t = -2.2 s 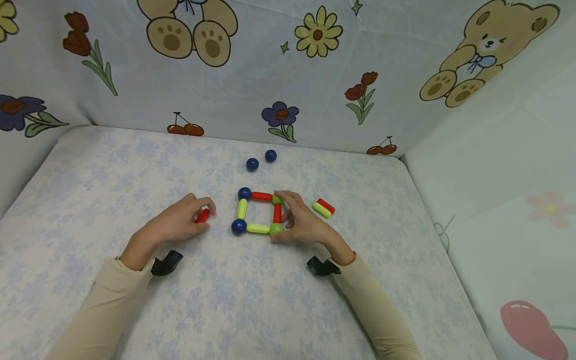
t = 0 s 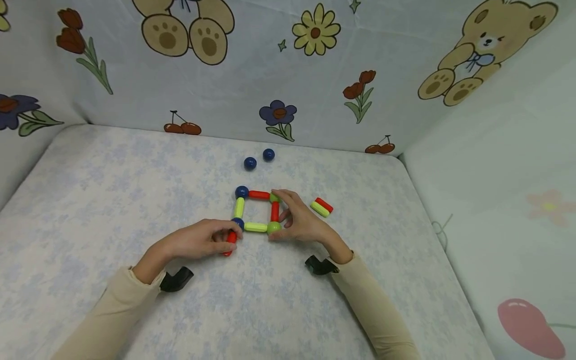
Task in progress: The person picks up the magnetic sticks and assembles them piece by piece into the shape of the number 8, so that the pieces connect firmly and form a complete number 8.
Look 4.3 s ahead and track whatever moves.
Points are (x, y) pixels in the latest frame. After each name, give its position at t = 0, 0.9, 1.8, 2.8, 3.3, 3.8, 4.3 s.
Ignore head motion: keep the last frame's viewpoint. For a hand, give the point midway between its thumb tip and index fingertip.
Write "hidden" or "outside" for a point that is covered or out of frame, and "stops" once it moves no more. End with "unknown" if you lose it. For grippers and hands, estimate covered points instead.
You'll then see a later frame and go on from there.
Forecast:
blue magnetic ball: (250, 163) (250, 163) (250, 163) (257, 173) (270, 183) (266, 220) (250, 250)
right hand: (274, 213) (273, 213) (254, 166) (258, 173) (269, 185) (265, 223) (249, 255)

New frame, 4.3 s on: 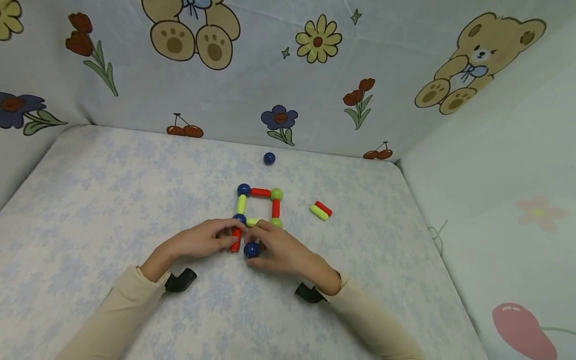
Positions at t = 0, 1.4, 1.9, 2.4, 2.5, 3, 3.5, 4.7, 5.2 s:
blue magnetic ball: (252, 250) (235, 259) (235, 259) (234, 258) (232, 257) (231, 257) (237, 255) stops
yellow-green magnetic stick: (320, 213) (320, 213) (320, 213) (318, 212) (319, 212) (319, 214) (314, 216) (273, 239) (260, 249)
left hand: (245, 238) (245, 238) (243, 254) (240, 258) (240, 257) (241, 248) (246, 244) (245, 244) unknown
right hand: (250, 255) (238, 260) (279, 235) (313, 213) (315, 213) (318, 213) (313, 216) (274, 243) (260, 252)

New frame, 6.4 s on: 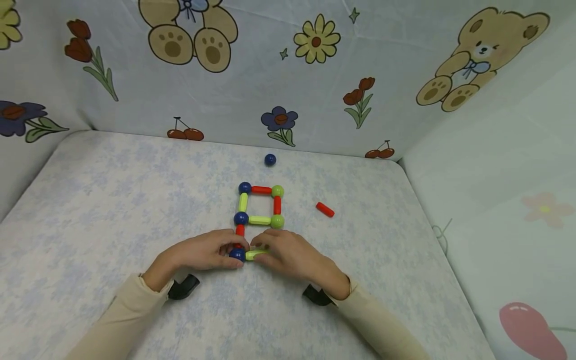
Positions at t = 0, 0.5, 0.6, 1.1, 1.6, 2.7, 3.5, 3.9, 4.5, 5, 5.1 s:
blue magnetic ball: (270, 160) (270, 160) (270, 160) (270, 160) (271, 163) (288, 189) (282, 245) (276, 252) stops
right hand: (256, 253) (269, 198) (274, 187) (271, 162) (272, 164) (287, 190) (281, 249) (275, 258) (302, 221) (324, 208) (326, 208)

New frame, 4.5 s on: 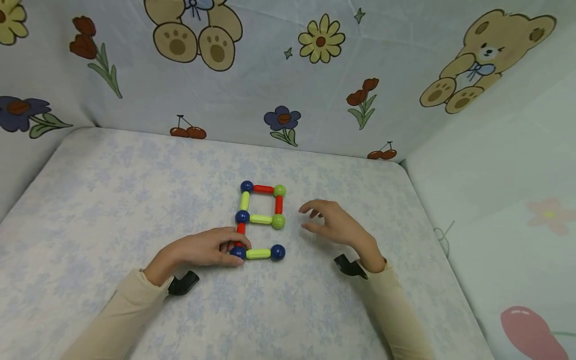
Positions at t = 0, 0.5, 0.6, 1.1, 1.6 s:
red magnetic stick: (327, 209) (327, 208) (327, 209) (308, 213) (284, 227)
right hand: (304, 221) (326, 208) (328, 208) (308, 211) (287, 224)

